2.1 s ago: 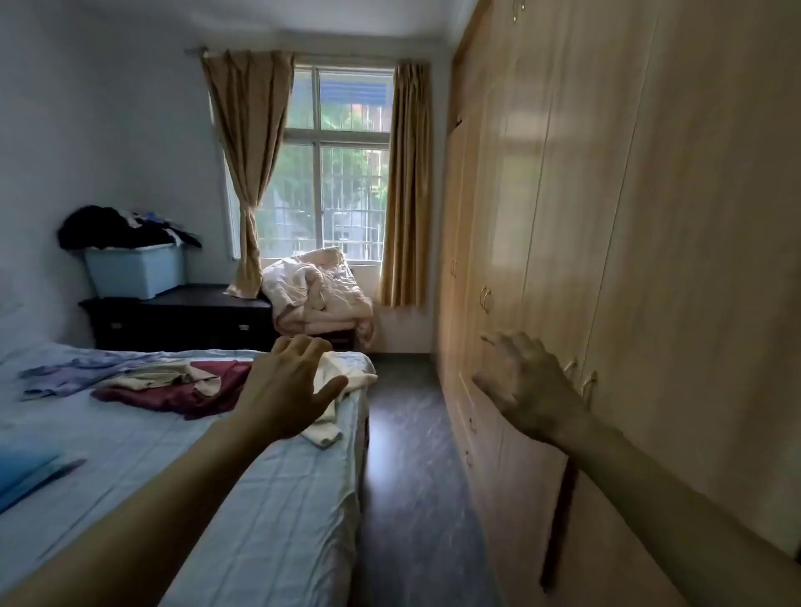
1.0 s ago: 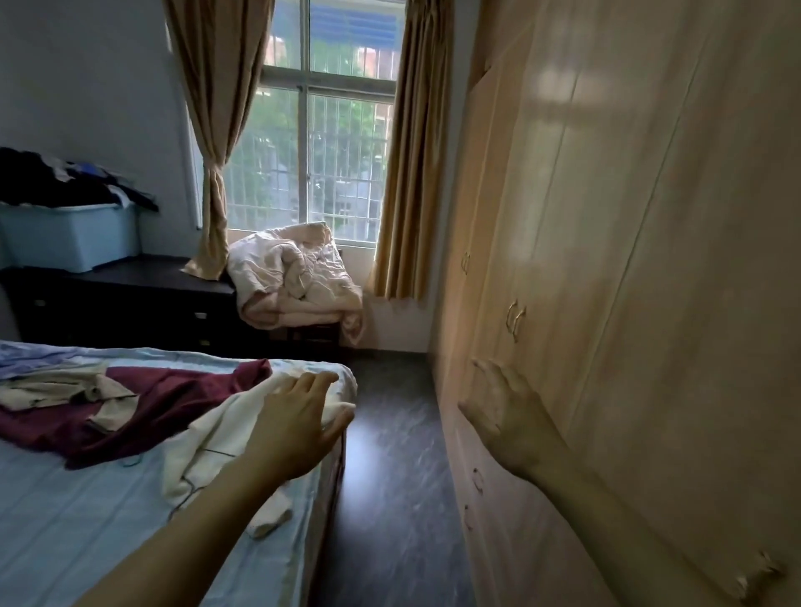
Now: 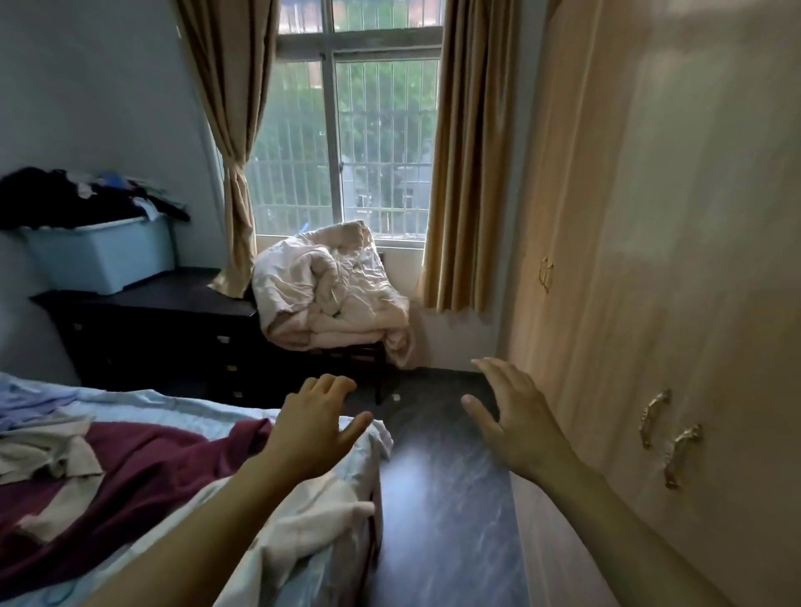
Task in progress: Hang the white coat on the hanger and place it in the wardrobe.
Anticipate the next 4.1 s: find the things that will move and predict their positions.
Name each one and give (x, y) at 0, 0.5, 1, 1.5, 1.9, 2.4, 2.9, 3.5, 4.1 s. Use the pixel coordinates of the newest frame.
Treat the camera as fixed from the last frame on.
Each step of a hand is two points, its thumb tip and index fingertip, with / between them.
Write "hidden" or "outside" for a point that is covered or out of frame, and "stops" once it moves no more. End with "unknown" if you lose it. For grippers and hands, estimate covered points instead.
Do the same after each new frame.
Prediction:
left hand: (370, 412)/(355, 384) (377, 327)/(366, 315) (386, 299)/(377, 290) (384, 268)/(374, 264) (354, 259)/(344, 257) (298, 264)/(286, 265) (263, 269)/(251, 271) (223, 292)/(211, 297) (202, 342)/(194, 354)
right hand: (465, 394)/(475, 356) (428, 306)/(435, 286) (427, 283)/(432, 271) (417, 252)/(417, 245) (382, 248)/(380, 242) (320, 245)/(314, 240) (275, 247)/(264, 243) (226, 266)/(208, 263) (173, 316)/(152, 319)

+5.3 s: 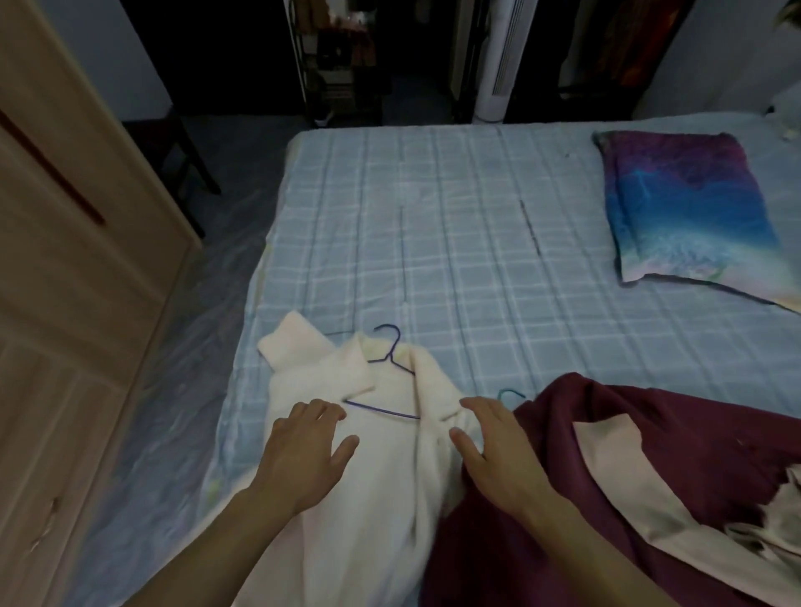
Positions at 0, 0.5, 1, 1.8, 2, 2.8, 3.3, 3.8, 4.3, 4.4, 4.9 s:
white coat on a purple hanger: (365, 488) (365, 488) (363, 482) (366, 477) (362, 462) (363, 390) (469, 484) hidden hidden hidden hidden
left hand: (356, 431)/(346, 412) (346, 381)/(352, 366) (338, 385)/(346, 347) (339, 383)/(345, 361) (331, 376)/(341, 347) (203, 295)/(186, 236) unknown
right hand: (454, 430)/(460, 404) (434, 395)/(434, 375) (437, 397)/(423, 372) (428, 385)/(422, 363) (427, 373)/(425, 358) (523, 303)/(528, 255) unknown

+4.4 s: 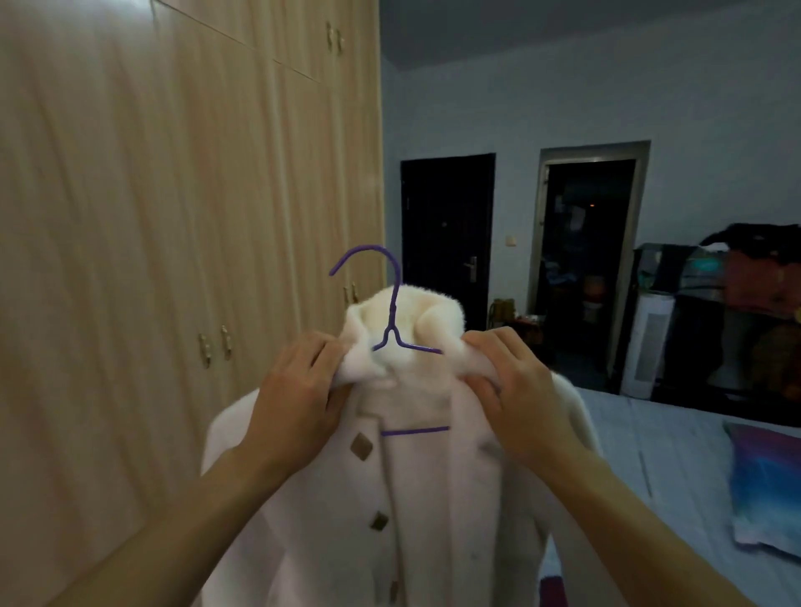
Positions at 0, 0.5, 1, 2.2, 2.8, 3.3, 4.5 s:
white coat on a purple hanger: (400, 473) (41, 551) outside outside outside outside outside
light wooden wardrobe door with brass handle: (94, 250) (94, 250) (94, 250) (94, 250) (94, 250) (94, 250) outside
left hand: (347, 373)/(343, 353) (30, 415)/(36, 378) outside outside outside outside outside
right hand: (464, 369)/(462, 339) (159, 414)/(153, 371) outside outside outside outside outside

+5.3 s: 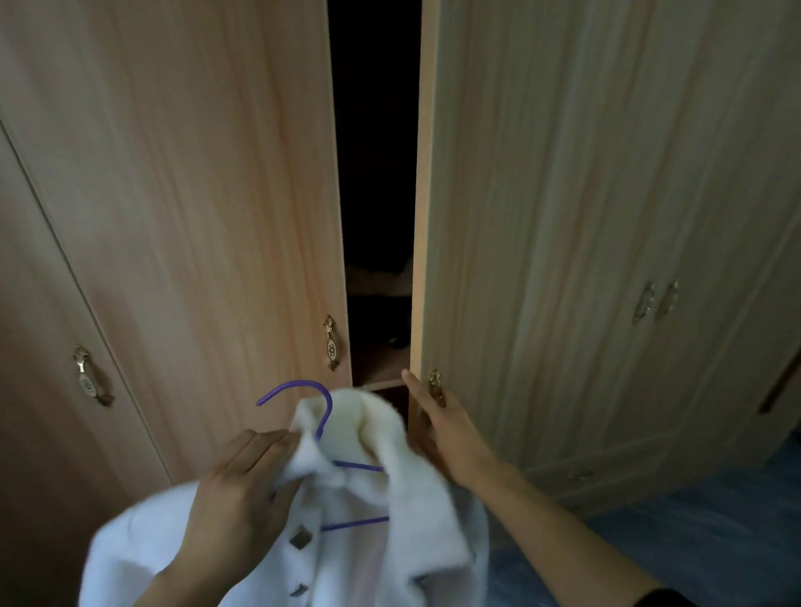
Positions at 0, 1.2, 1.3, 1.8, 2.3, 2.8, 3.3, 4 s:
white coat on a purple hanger: (332, 532) (419, 600) (433, 592) (548, 584) (547, 532) (445, 425) (384, 404) (397, 375)
light wooden wardrobe door with brass handle: (488, 232) (601, 220) (617, 213) (666, 200) (647, 201) stops
left hand: (300, 470)/(296, 444) (394, 507)/(395, 470) (419, 498)/(416, 459) (522, 474)/(508, 436) (518, 439)/(503, 409) (417, 346)/(415, 332) (365, 336)/(361, 323) (384, 326)/(379, 286)
right hand: (414, 421)/(402, 371) (619, 500)/(606, 417) (633, 498)/(633, 414) (688, 466)/(711, 392) (653, 416)/(661, 358) (487, 374)/(479, 335) (412, 345)/(412, 353) (438, 301)/(436, 313)

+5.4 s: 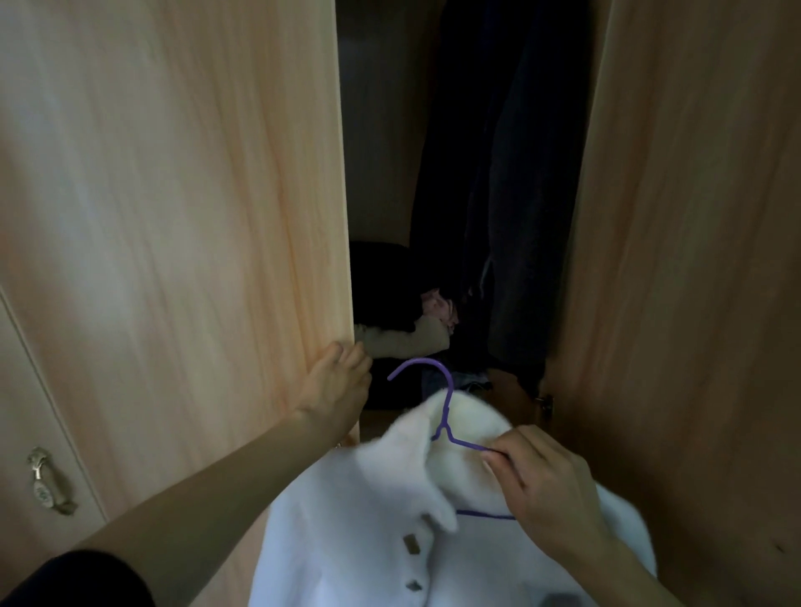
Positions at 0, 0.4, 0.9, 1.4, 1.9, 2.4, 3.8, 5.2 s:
white coat on a purple hanger: (438, 532) (450, 592) outside outside outside outside hidden outside
light wooden wardrobe door with brass handle: (188, 250) (175, 279) (154, 263) (75, 248) outside outside outside outside
left hand: (355, 389)/(358, 369) (354, 416)/(367, 382) (332, 474)/(355, 422) (270, 577)/(313, 499) outside outside unknown
right hand: (491, 446)/(496, 456) (509, 476)/(515, 488) (541, 555)/(541, 549) outside outside outside outside outside

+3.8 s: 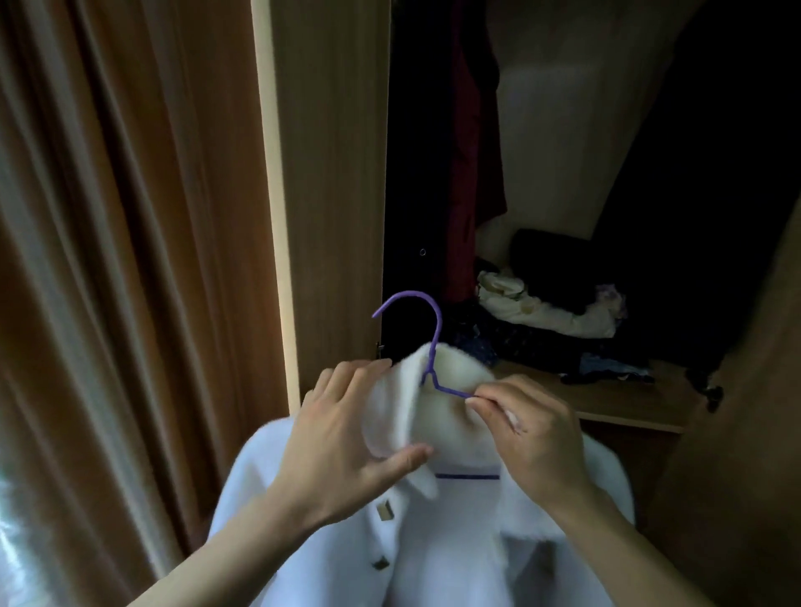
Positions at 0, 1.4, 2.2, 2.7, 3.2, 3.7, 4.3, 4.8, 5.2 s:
white coat on a purple hanger: (432, 507) (483, 492) (503, 491) (562, 471) (646, 422) (628, 356) (561, 271) (601, 228) (645, 182)
left hand: (426, 445)/(393, 367) (397, 368)/(386, 350) (439, 398)/(425, 396) (509, 365)/(494, 358) (577, 296)/(564, 289) (561, 250)/(547, 251) (506, 197)/(519, 183) (602, 158)/(596, 140) (654, 119)/(652, 86)
right hand: (475, 392)/(479, 398) (555, 382)/(556, 388) (568, 381)/(568, 389) (627, 360)/(631, 370) (752, 349)/(740, 300) (730, 284)/(713, 270) (611, 217)/(629, 210) (655, 169)/(672, 171) (669, 100)/(689, 107)

